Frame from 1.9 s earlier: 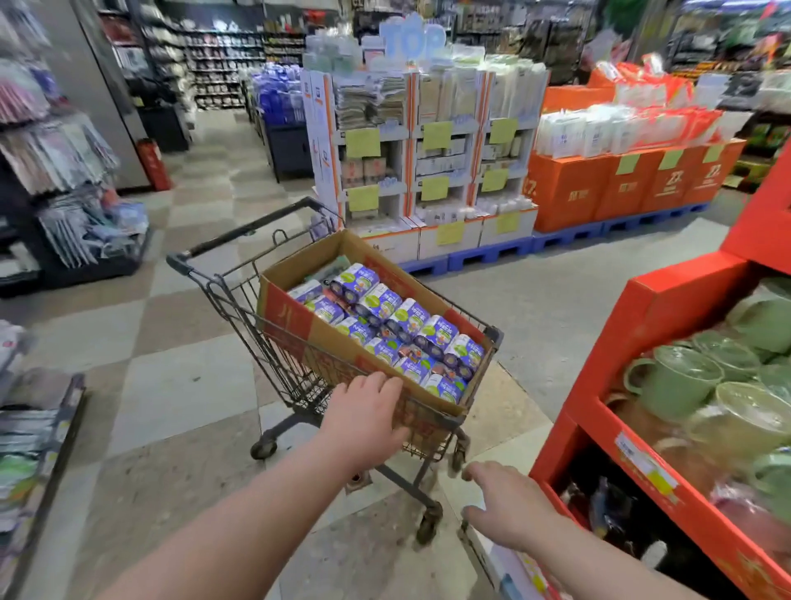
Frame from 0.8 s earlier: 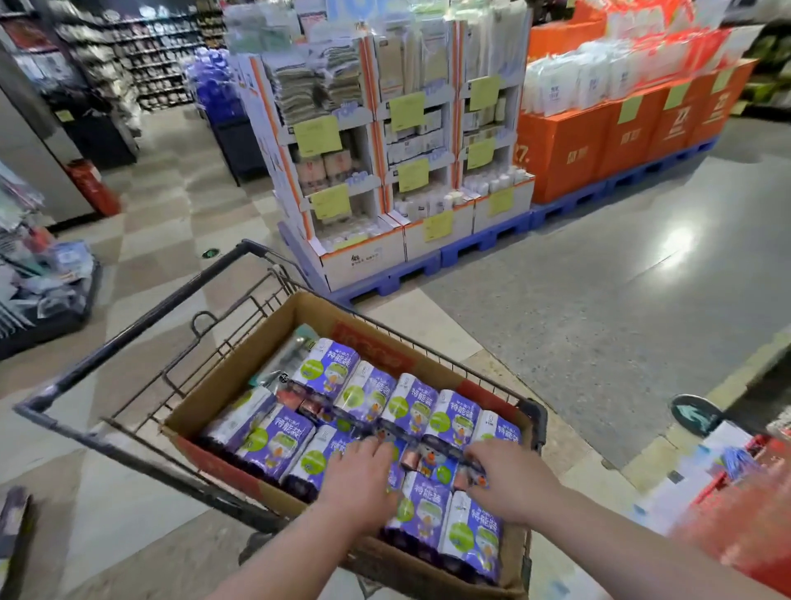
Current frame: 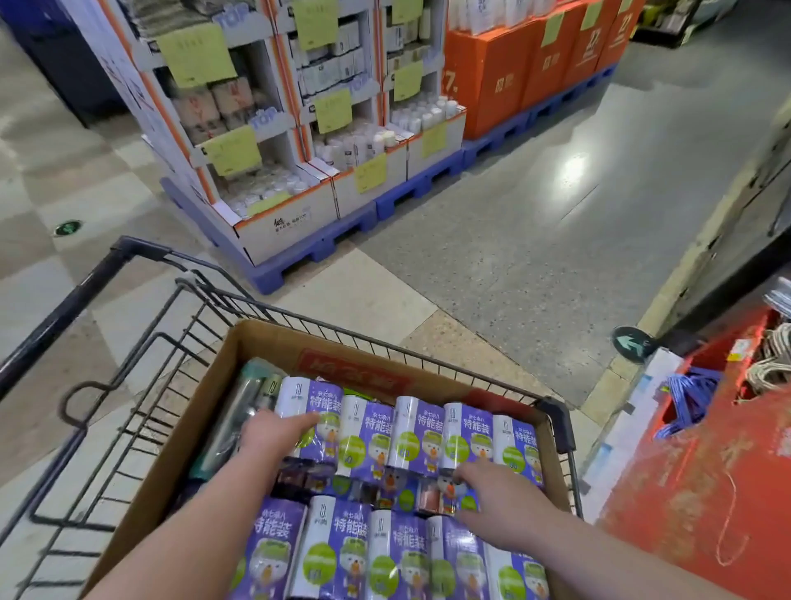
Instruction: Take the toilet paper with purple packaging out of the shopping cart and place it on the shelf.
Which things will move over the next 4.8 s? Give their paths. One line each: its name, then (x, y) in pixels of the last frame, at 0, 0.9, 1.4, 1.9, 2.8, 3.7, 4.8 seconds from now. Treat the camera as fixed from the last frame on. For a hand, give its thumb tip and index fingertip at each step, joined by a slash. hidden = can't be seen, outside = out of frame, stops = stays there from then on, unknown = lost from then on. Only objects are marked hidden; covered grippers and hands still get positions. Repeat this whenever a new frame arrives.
purple toilet paper pack: (309, 418) (361, 442) (432, 475) outside hidden hidden hidden
purple toilet paper pack: (366, 437) (475, 488) (522, 516) outside hidden hidden hidden
left hand: (322, 412)/(278, 420) (375, 431)/(329, 424) (440, 470)/(413, 449) outside unknown
right hand: (455, 502)/(451, 474) (474, 487)/(493, 477) (528, 521)/(549, 505) outside unknown

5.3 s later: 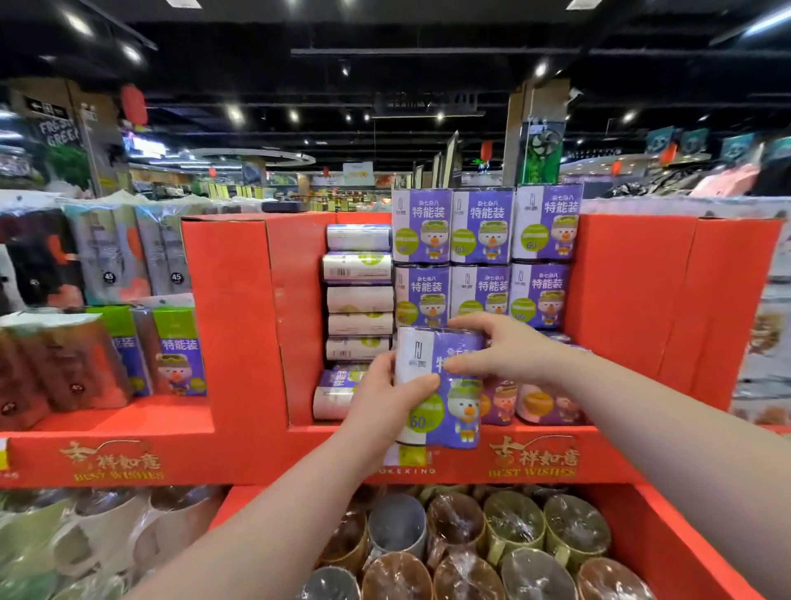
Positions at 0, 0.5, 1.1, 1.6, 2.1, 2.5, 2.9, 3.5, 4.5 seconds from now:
left hand: (441, 380)/(424, 357) (424, 396)/(404, 348) (417, 389)/(406, 346) (414, 471)/(399, 421) outside/(186, 594) unknown
right hand: (438, 362)/(442, 320) (502, 392)/(502, 346) (498, 402)/(509, 356) (450, 466)/(443, 428) outside/(288, 593) unknown

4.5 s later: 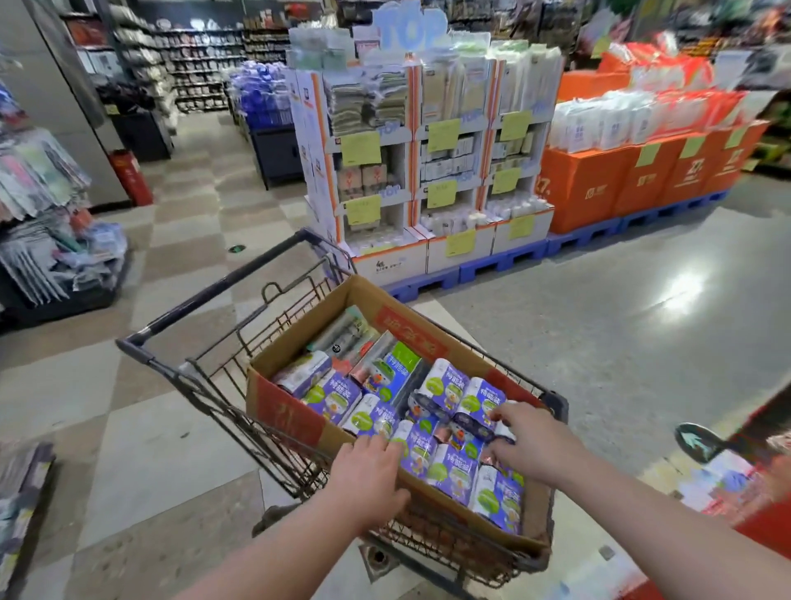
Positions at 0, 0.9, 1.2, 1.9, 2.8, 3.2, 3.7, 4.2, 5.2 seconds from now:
purple toilet paper pack: (441, 386) (441, 386) (446, 387) (425, 410) (445, 409) (494, 456) outside hidden hidden
purple toilet paper pack: (480, 406) (480, 406) (482, 405) (468, 419) (503, 451) (559, 539) outside hidden hidden
left hand: (408, 484)/(398, 445) (430, 384)/(424, 367) (443, 388)/(435, 365) (438, 400)/(413, 391) (446, 395)/(436, 383) (494, 448)/(488, 423) outside unknown
right hand: (489, 439)/(488, 414) (492, 407)/(500, 400) (485, 409)/(500, 406) (469, 413)/(489, 414) (497, 433)/(516, 441) (547, 507)/(574, 526) outside unknown

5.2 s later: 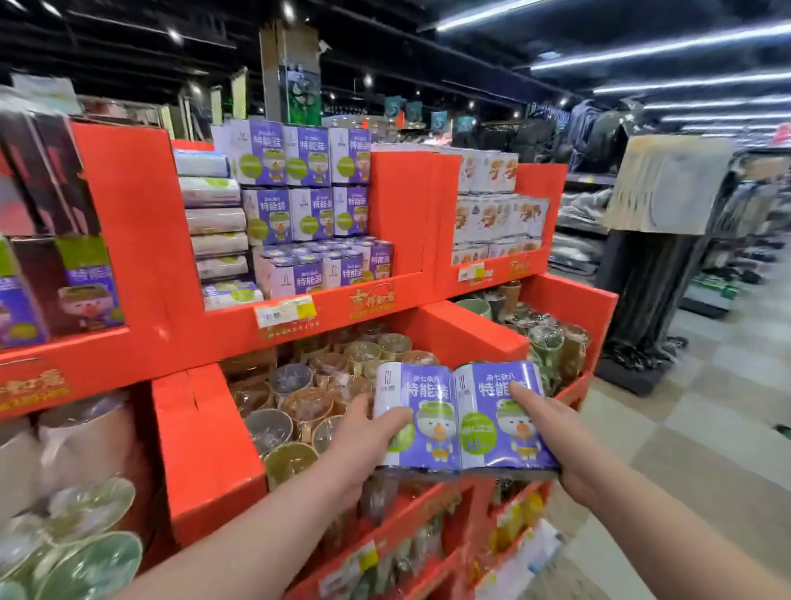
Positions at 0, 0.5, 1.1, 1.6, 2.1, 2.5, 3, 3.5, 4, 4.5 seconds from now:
purple toilet paper pack: (417, 417) (343, 318) (326, 290) (317, 271) (305, 254) (307, 270) (302, 272) (315, 275) (315, 275) hidden
purple toilet paper pack: (503, 416) (411, 257) (381, 259) (382, 261) (385, 261) (385, 261) (385, 261) (385, 261) (385, 261) hidden
left hand: (413, 410)/(396, 402) (342, 313)/(322, 316) (322, 288)/(302, 291) (314, 271)/(294, 269) (297, 262)/(285, 239) (306, 287)/(276, 256) (303, 285)/(272, 264) (313, 332)/(283, 297) (324, 418)/(287, 398) outside
right hand: (502, 385)/(492, 400) (411, 239)/(420, 239) (394, 249)/(386, 230) (361, 246)/(355, 229) (301, 249)/(282, 215) (307, 279)/(288, 244) (303, 289)/(283, 257) (311, 286)/(297, 251) (355, 446)/(330, 435) outside

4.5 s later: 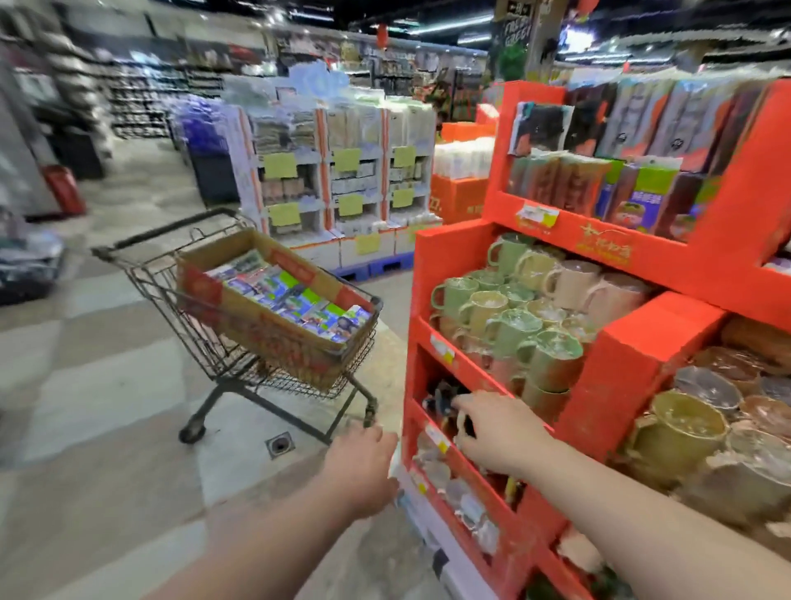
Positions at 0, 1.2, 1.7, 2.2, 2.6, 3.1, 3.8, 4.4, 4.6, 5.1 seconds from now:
purple toilet paper pack: hidden (281, 317) (281, 317) (281, 317) (281, 317) (281, 317) (276, 321) (277, 304) (284, 293) (307, 289)
purple toilet paper pack: hidden (305, 330) (305, 330) (305, 330) (305, 330) (305, 330) (301, 334) (307, 311) (313, 301) (320, 314)
left hand: (397, 470)/(393, 433) (279, 311)/(272, 295) (252, 304)/(254, 295) (255, 298)/(258, 292) (269, 296)/(271, 293) (281, 314)/(286, 311) (280, 318)/(285, 313) (279, 305)/(283, 297) (287, 289)/(288, 285) (317, 288)/(318, 279)
right hand: (454, 429)/(455, 411) (332, 363)/(331, 357) (298, 310)/(302, 306) (309, 305)/(313, 302) (309, 320)/(320, 323) (306, 330)/(319, 331) (302, 331)/(316, 332) (304, 316)/(322, 310) (310, 305)/(329, 304) (325, 310)/(345, 314)

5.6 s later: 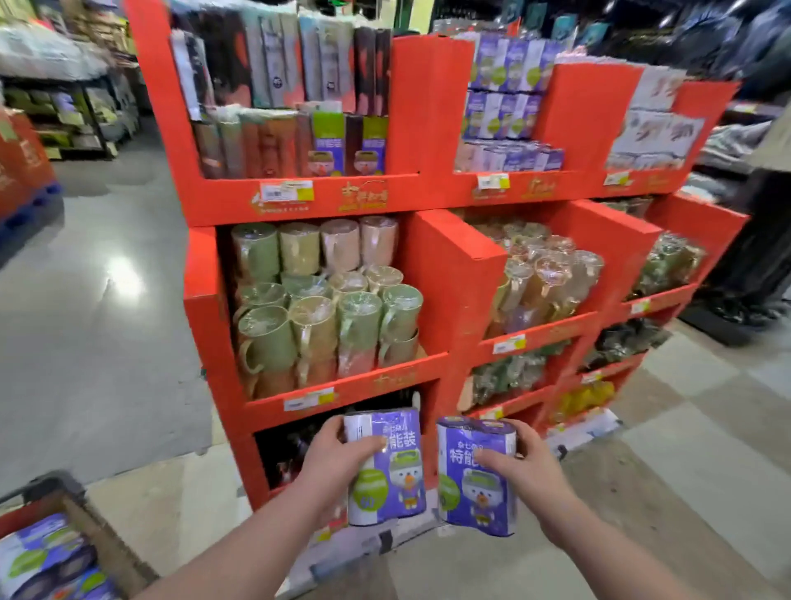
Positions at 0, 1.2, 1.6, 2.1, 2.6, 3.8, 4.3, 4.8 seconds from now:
purple toilet paper pack: (384, 466) (577, 243) (523, 204) (507, 171) (513, 166) (500, 160) stops
purple toilet paper pack: (476, 475) (638, 243) (582, 175) (543, 145) (532, 165) stops
left hand: (388, 444)/(369, 429) (577, 228)/(572, 221) (521, 190)/(513, 184) (503, 160)/(492, 154) (506, 157)/(498, 151) (530, 162)/(522, 145) (531, 167)/(513, 157) (531, 166)/(515, 155)
right hand: (471, 459)/(489, 427) (639, 229)/(652, 218) (584, 167)/(595, 154) (547, 140)/(546, 120) (533, 172)/(527, 147) (560, 141)/(555, 122) (570, 152)/(564, 138) (556, 166)/(551, 143)

